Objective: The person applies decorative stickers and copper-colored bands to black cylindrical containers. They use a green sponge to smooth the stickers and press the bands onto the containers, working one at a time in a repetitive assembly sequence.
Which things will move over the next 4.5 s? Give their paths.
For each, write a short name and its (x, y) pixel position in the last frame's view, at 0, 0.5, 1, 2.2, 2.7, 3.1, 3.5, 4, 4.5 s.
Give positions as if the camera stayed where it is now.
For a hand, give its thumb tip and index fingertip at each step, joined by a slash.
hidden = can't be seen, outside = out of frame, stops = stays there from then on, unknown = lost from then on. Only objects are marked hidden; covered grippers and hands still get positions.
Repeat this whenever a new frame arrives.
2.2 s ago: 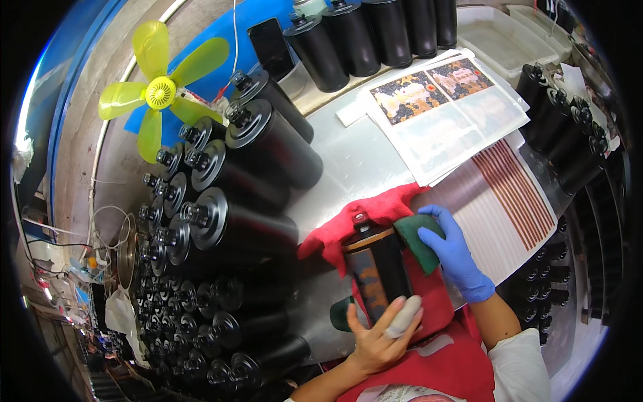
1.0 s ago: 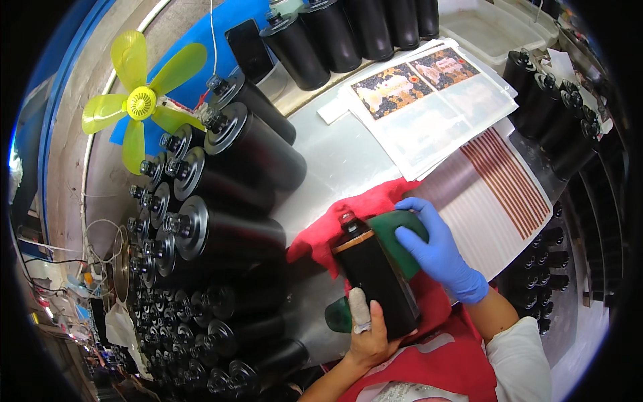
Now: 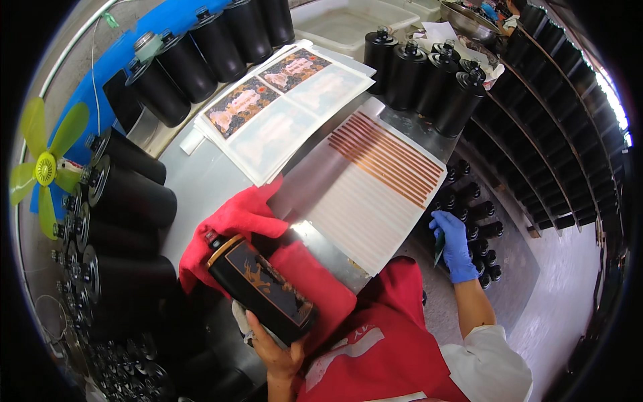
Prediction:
black bottle with decorative label: (261, 288) (264, 286) (262, 287) (262, 287) (262, 286) (250, 279) (262, 289) (254, 283) (259, 284)
green smoothing pad: (439, 248) (450, 249) hidden (437, 229) (427, 230) (418, 232) hidden hidden hidden
copper-colored band: (377, 178) (388, 183) (317, 383) (347, 290) (327, 297) (333, 281) (321, 307) (316, 303) (304, 321)
left hand: (299, 332)/(248, 312) (311, 338)/(254, 321) (366, 358)/(360, 354) (298, 341)/(286, 338) (302, 337)/(274, 330) (312, 314)/(293, 292) (307, 328)/(237, 317) (310, 320)/(282, 301) (309, 319)/(279, 299)
right hand: (431, 213)/(428, 216) (437, 214)/(434, 216) (428, 299)/(432, 298) (398, 216)/(404, 218) (389, 219)/(394, 221) (382, 225)/(387, 225) (365, 259)/(370, 257) (354, 273)/(359, 270) (335, 306)/(336, 301)

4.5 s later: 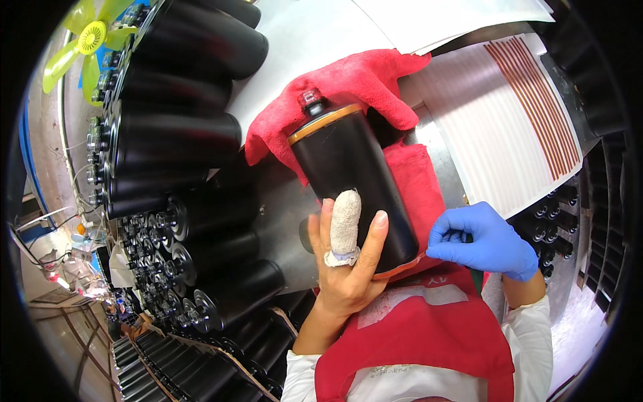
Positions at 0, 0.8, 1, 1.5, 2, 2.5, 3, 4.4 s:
green smoothing pad: hidden (458, 286) (465, 282) (455, 285) (454, 285) (455, 285) (458, 277) (468, 250)
copper-colored band: (400, 269) (392, 272) (389, 272) (391, 269) (384, 269) (384, 270) (380, 272) (401, 262)
left hand: (392, 252)/(373, 217) (402, 254)/(362, 216) (397, 275)/(341, 223) (385, 269)/(345, 209) (382, 280)/(344, 214) (385, 270)/(351, 213) (401, 256)/(355, 209) (386, 260)/(347, 204)
right hand: (432, 254)/(435, 246) (417, 261)/(423, 253) (422, 253)/(429, 247) (411, 253)/(421, 250) (411, 251)/(421, 249) (412, 251)/(422, 249) (432, 227)/(434, 229) (468, 243)/(472, 216)

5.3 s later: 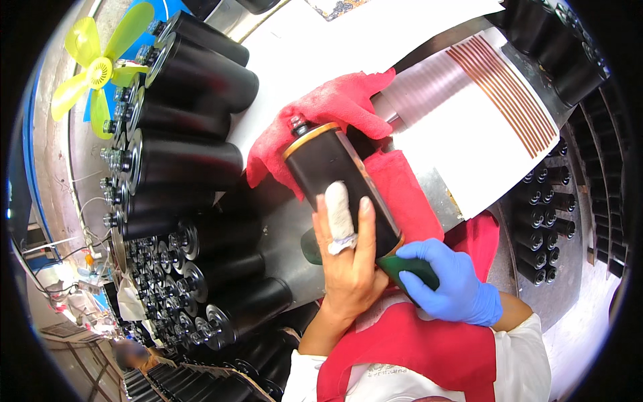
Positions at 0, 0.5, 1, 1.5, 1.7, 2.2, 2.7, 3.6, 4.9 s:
black bottle with decorative label: (340, 186) (342, 196) (341, 196) (335, 187) (337, 197) (338, 197) (340, 196) (337, 191) (580, 258)
green smoothing pad: (409, 274) (434, 239) (427, 247) (424, 260) (424, 253) (424, 252) (427, 248) (331, 117) (575, 266)
copper-colored band: (394, 248) (380, 260) (379, 260) (385, 258) (378, 264) (377, 262) (380, 262) (374, 239) hidden
left hand: (392, 242)/(365, 199) (361, 253)/(312, 218) (360, 254)/(302, 219) (389, 243)/(374, 211) (379, 250)/(345, 226) (377, 246)/(325, 222) (381, 248)/(320, 221) (297, 261)/(276, 240) (466, 124)/(464, 122)
right hand: (411, 276)/(407, 250) (431, 234)/(432, 211) (428, 237)/(428, 217) (422, 256)/(424, 232) (424, 244)/(424, 223) (423, 244)/(424, 221) (426, 245)/(426, 223) (288, 115)/(288, 107) (586, 262)/(582, 267)

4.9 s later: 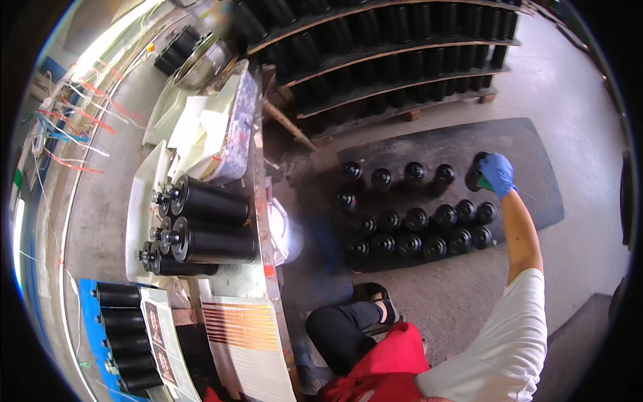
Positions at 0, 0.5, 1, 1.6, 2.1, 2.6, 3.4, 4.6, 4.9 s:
green smoothing pad: (485, 183) hidden hidden (328, 339) outside outside (166, 323) outside outside
decorative patterned sticker: (166, 367) (166, 367) (166, 367) (166, 367) (166, 367) (166, 367) (162, 365) outside outside
left hand: outside (237, 358)/(240, 356) outside outside outside outside outside outside outside
right hand: (485, 161)/(490, 165) (484, 170)/(489, 171) (401, 198)/(403, 192) (286, 327)/(281, 324) outside outside (164, 341)/(146, 325) outside outside

